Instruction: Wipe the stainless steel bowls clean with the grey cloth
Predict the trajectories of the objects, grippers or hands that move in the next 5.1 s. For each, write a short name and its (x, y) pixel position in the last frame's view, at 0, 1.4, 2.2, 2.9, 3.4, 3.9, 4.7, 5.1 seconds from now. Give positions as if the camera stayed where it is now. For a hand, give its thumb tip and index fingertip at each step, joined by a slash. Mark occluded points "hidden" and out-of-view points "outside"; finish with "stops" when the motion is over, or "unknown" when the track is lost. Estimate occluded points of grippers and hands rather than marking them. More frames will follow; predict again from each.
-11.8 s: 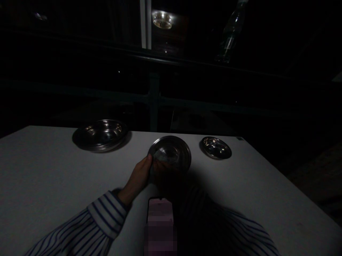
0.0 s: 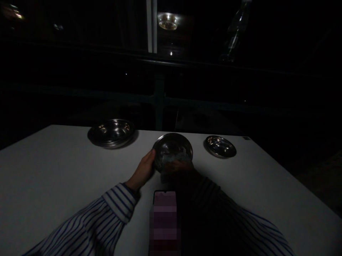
grey cloth: hidden hidden (164, 165) (176, 163) (175, 162) (172, 162) stops

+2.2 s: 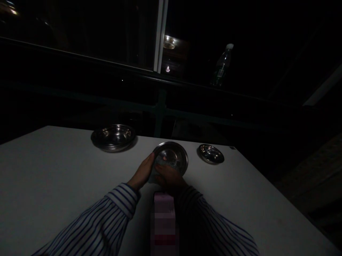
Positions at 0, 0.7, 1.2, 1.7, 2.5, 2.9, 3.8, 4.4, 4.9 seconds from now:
grey cloth: (162, 169) (173, 168) (172, 166) (169, 166) (167, 166) (168, 165) (160, 168) (170, 166) (169, 166)
right hand: (156, 179)/(153, 169) (164, 182)/(161, 176) (162, 179)/(160, 175) (161, 178)/(159, 173) (160, 177)/(158, 173) (159, 175)/(157, 170) (156, 174)/(156, 170) (164, 179)/(162, 177) (161, 178)/(160, 175)

